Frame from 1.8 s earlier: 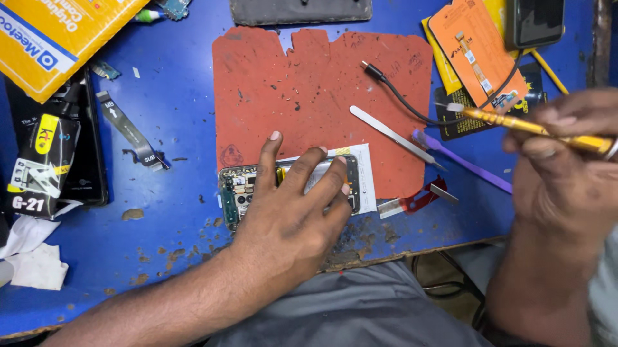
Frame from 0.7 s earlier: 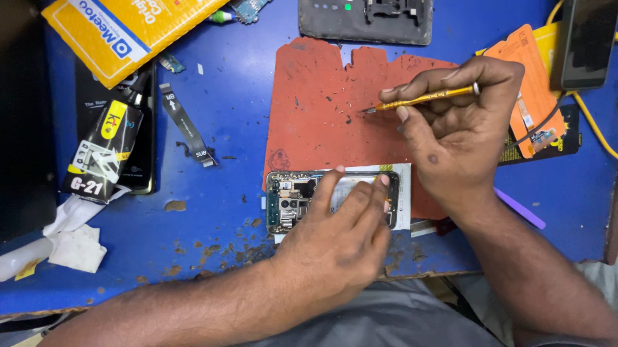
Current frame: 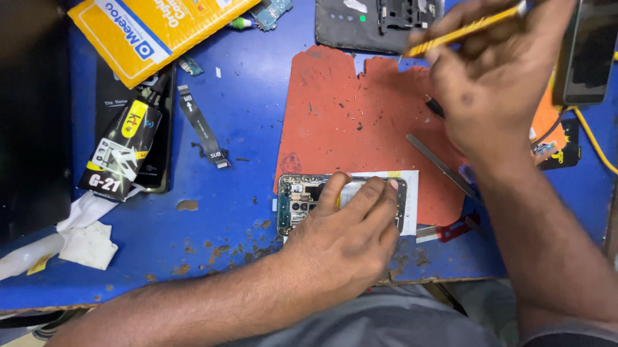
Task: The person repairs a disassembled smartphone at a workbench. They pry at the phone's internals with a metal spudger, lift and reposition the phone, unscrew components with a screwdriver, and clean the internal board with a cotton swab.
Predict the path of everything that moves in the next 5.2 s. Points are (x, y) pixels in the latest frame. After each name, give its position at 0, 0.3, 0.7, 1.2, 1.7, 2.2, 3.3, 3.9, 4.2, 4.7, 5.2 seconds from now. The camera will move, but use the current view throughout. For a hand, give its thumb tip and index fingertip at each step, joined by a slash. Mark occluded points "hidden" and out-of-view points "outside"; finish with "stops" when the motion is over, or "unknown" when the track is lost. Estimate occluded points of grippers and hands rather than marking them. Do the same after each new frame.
gold precision screwdriver: (464, 33) (423, 89) (501, 127) (466, 176) (464, 177) (464, 176) (465, 176) (470, 182) (474, 201) (441, 192) (428, 192)
left hand: (379, 250)/(383, 214) (379, 250)/(381, 214) (374, 247)/(377, 220) (380, 246)/(387, 212) (380, 245)/(387, 212) (375, 245)/(385, 215) (375, 244)/(383, 216) (372, 248)/(384, 215) (382, 246)/(386, 212) (375, 243)/(385, 214) (374, 247)/(376, 227)
right hand: (444, 60)/(493, 15) (410, 99)/(449, 73) (478, 138)/(538, 112) (451, 182)/(495, 165) (448, 184)/(493, 167) (449, 184)/(495, 167) (451, 183)/(493, 165) (453, 187)/(500, 176) (446, 199)/(491, 193) (423, 203)/(449, 188) (417, 198)/(453, 185)

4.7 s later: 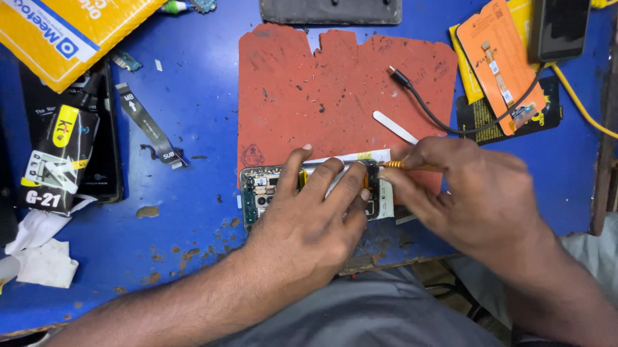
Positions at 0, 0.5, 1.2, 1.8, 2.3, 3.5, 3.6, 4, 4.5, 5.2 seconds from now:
gold precision screwdriver: (410, 166) (394, 167) (389, 168) (394, 169) (398, 173) (378, 60) (400, 73) (444, 163) (435, 206) (412, 243)
left hand: (348, 225)/(356, 194) (348, 229)/(349, 208) (347, 229)/(354, 204) (356, 224)/(363, 201) (361, 226)/(361, 210) (364, 224)/(365, 198) (358, 200)/(352, 181) (356, 193)/(350, 185) (356, 199)/(351, 194) (350, 220)/(366, 186)
right hand: (393, 179)/(418, 160) (384, 175)/(418, 157) (384, 183)/(397, 168) (393, 182)/(404, 171) (392, 185)/(411, 168) (357, 69)/(396, 34) (373, 83)/(418, 47) (422, 171)/(483, 140) (404, 201)/(442, 199) (400, 243)/(433, 245)

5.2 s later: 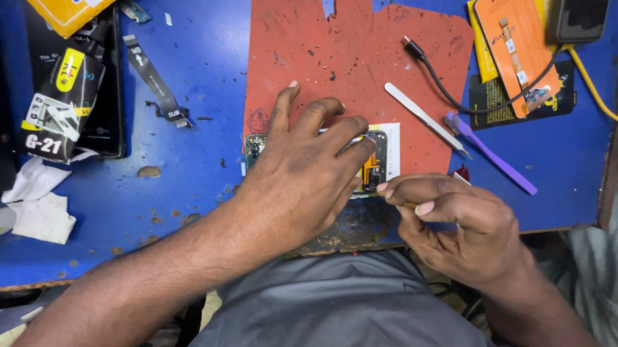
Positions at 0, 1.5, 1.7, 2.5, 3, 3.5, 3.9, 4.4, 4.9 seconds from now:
gold precision screwdriver: (410, 204) hidden hidden (459, 50) (428, 64) (444, 98) (439, 122) (437, 145) (402, 143)
left hand: (348, 181)/(366, 145) (349, 179)/(362, 151) (352, 181)/(365, 150) (300, 101)/(313, 85) (324, 103)/(320, 75) (341, 118)/(330, 110) (346, 128)/(338, 114) (341, 169)/(340, 133) (340, 169)/(340, 131)
right hand: (398, 207)/(432, 203) (386, 222)/(407, 218) (385, 212)/(400, 209) (423, 61)/(488, 27) (397, 76)/(467, 39) (411, 106)/(476, 91) (403, 126)/(480, 101) (400, 141)/(439, 130) (398, 153)/(422, 151)

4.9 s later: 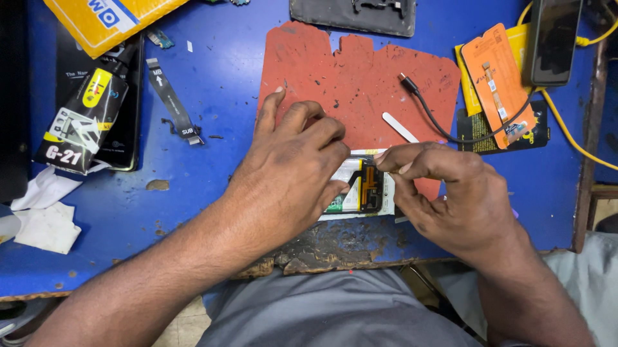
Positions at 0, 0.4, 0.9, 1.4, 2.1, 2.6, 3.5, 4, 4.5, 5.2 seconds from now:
gold precision screwdriver: (398, 171) (393, 171) (388, 170) (382, 168) (390, 166) (396, 164) (422, 72) (386, 97) (407, 125) (442, 173)
left hand: (340, 192)/(342, 157) (339, 191)/(339, 158) (337, 189)/(337, 158) (338, 191)/(335, 164) (339, 191)/(336, 162) (341, 191)/(339, 161) (314, 117)/(313, 90) (344, 121)/(339, 113) (346, 117)/(340, 114) (336, 200)/(343, 131)
right hand: (394, 179)/(417, 179) (387, 175)/(412, 167) (381, 190)/(389, 179) (373, 179)/(389, 166) (371, 171)/(392, 155) (374, 176)/(392, 155) (394, 88)/(445, 58) (347, 79)/(389, 50) unknown

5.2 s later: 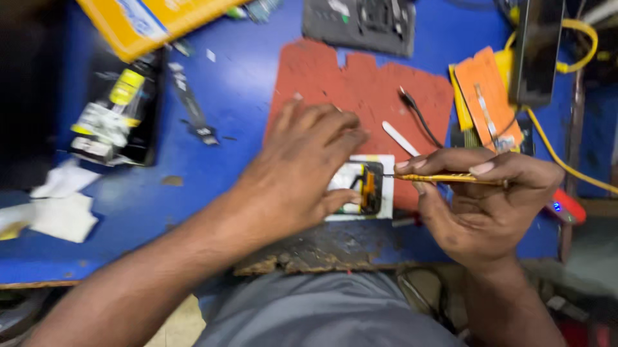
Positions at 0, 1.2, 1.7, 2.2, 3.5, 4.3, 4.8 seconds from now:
gold precision screwdriver: (446, 178) (456, 170) (435, 175) (433, 176) (395, 197) stops
left hand: (349, 203)/(357, 139) (348, 210)/(355, 162) stops
right hand: (425, 186)/(478, 173) (433, 184)/(477, 162) (421, 188)/(455, 160) (416, 190)/(450, 162) (395, 217)/(415, 212) (390, 209)/(416, 207) (395, 215)/(411, 202)

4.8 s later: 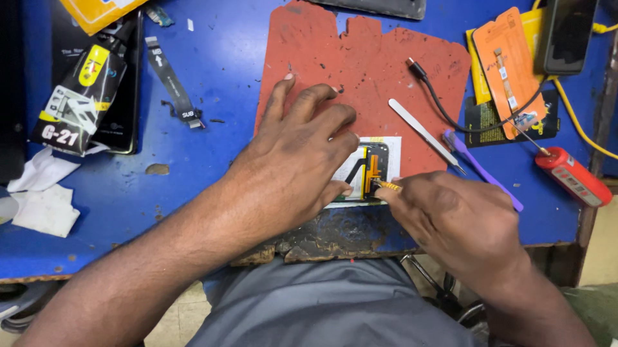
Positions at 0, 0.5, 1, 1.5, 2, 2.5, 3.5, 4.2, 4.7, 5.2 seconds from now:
gold precision screwdriver: (390, 186) (517, 175) (379, 197) (389, 188) (440, 139) (424, 155) stops
crumpled white cleaning tissue: (43, 171) (43, 171) (43, 171) (43, 171) (43, 171) (45, 153) (329, 179) (303, 173) (307, 176) (318, 174)
opened smartphone with exposed internals: (348, 173) (348, 173) (334, 168) (346, 169) (358, 161) (366, 155) (357, 163) (365, 164) (367, 165) (368, 168)
left hand: (343, 194)/(349, 141) (337, 119)/(345, 86) (174, 139)/(183, 131) (299, 215)/(281, 134) (278, 200)/(272, 146) (18, 175)/outside (284, 221)/(272, 165) (276, 210)/(260, 129) stops
right hand: (394, 200)/(410, 188) (451, 175)/(479, 141) (360, 209)/(359, 153) (369, 205)/(368, 152) (425, 133)/(431, 124) (425, 131)/(447, 104) (325, 196)/(331, 184) (307, 190)/(293, 171) (307, 193)/(294, 172) (325, 188)/(312, 169)

